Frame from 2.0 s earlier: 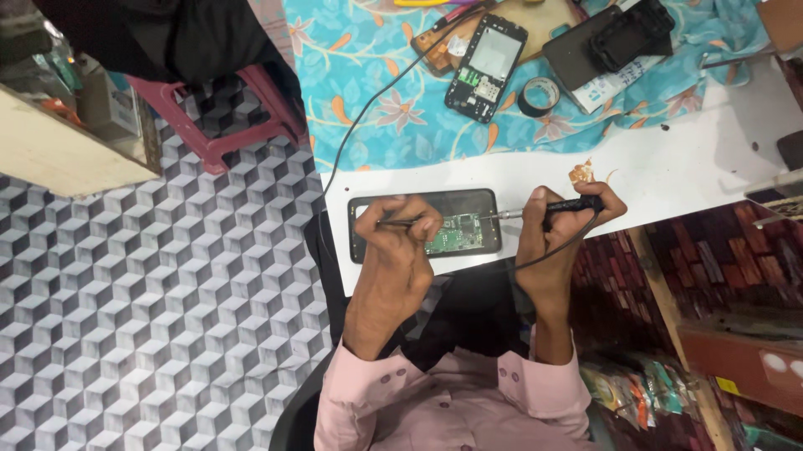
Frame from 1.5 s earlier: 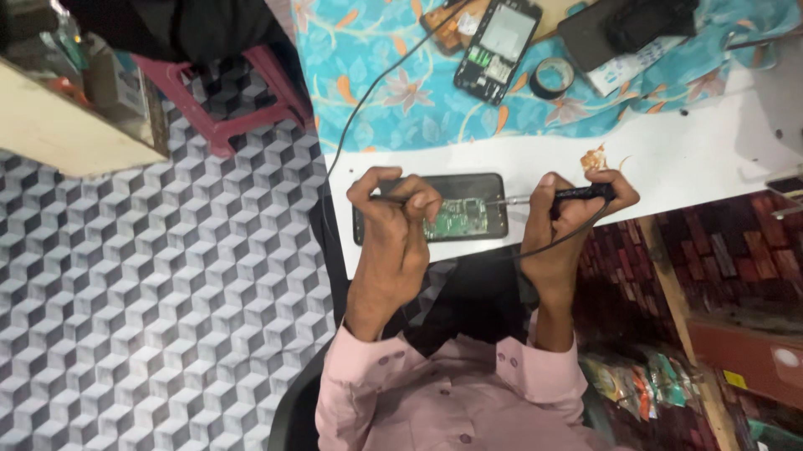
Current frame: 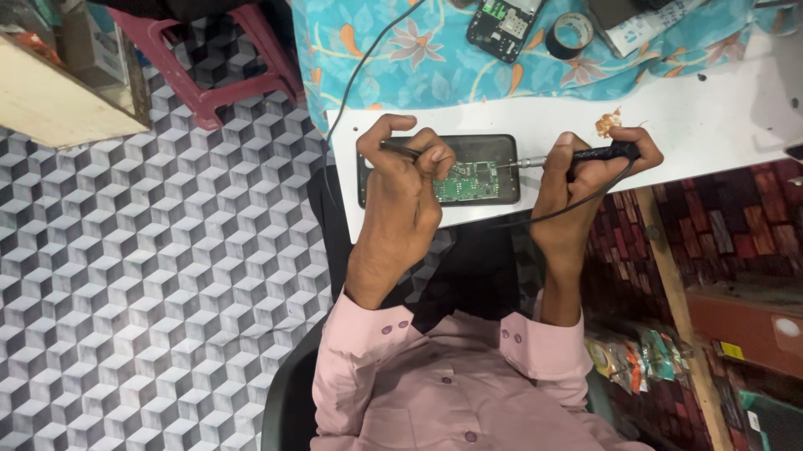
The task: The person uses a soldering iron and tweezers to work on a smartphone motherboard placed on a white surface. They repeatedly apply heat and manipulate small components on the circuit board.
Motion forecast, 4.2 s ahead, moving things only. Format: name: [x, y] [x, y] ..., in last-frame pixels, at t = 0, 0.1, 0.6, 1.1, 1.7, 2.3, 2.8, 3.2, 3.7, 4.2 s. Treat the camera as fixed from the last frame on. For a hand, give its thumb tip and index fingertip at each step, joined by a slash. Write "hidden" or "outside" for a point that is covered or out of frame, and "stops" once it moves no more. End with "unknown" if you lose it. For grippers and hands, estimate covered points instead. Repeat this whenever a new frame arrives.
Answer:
black soldering iron: [577, 155] [579, 155] [569, 151] [573, 150] [599, 131] [609, 149] [565, 150] [550, 156] stops
right hand: [563, 140]/[580, 152] [561, 140]/[568, 165] [552, 134]/[576, 144] [555, 139]/[587, 132] [575, 117]/[638, 104] [590, 129]/[644, 120] [548, 132]/[538, 168] [531, 138]/[532, 180] [534, 139]/[522, 170] [534, 144]/[524, 180]

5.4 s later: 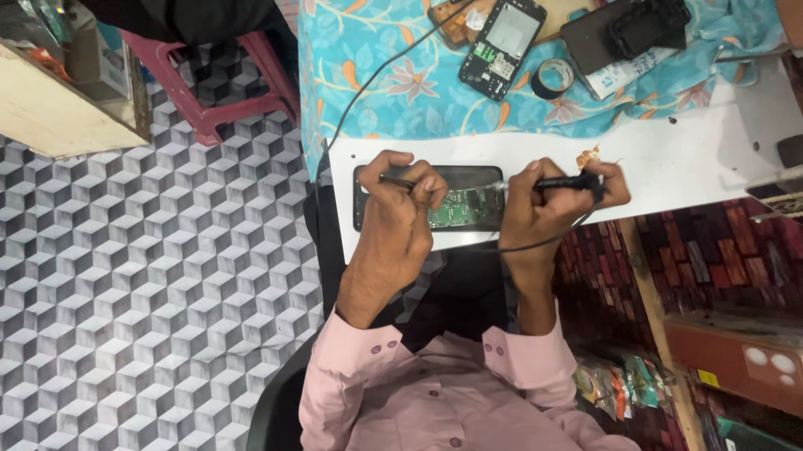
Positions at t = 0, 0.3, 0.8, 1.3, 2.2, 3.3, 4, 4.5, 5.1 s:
black soldering iron: [542, 184] [532, 191] [533, 191] [531, 199] [533, 198] [549, 158] [536, 164] [531, 169] [545, 174]
left hand: [421, 180]/[408, 162] [423, 174]/[406, 165] [425, 181]/[410, 170] [433, 184]/[415, 179] [435, 181]/[419, 175] [426, 181]/[412, 169] [426, 183]/[410, 169] [430, 187]/[412, 176] [425, 188]/[409, 179]
right hand: [525, 164]/[524, 204] [517, 175]/[517, 208] [522, 175]/[550, 176] [521, 175]/[558, 166] [516, 177]/[563, 170] [532, 152]/[548, 165] [521, 154]/[548, 161] [517, 157]/[546, 161] [536, 162]/[551, 174]

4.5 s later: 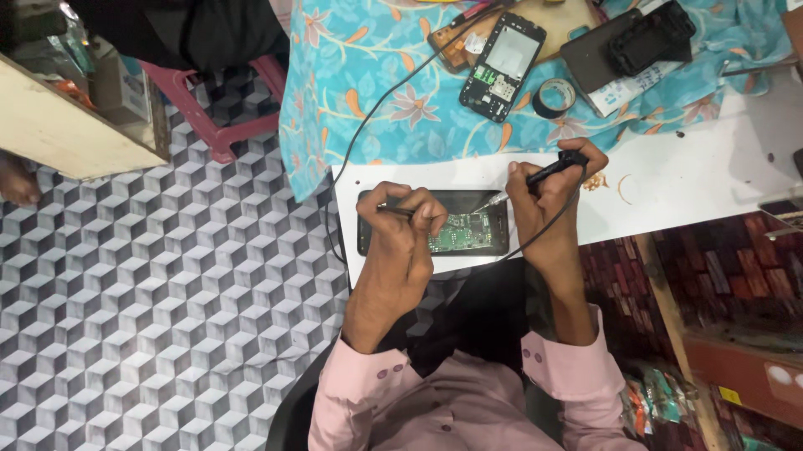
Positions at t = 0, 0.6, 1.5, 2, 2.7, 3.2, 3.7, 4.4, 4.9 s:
black soldering iron: [531, 180] [545, 186] [559, 196] [530, 206] [542, 218] [558, 208] [547, 211] [566, 206] [550, 195]
right hand: [516, 169]/[546, 173] [534, 175]/[551, 187] [529, 181]/[525, 209] [513, 193]/[510, 222] [529, 205]/[530, 226] [548, 194]/[536, 231] [539, 195]/[553, 213] [560, 186]/[591, 194] [536, 181]/[562, 187]

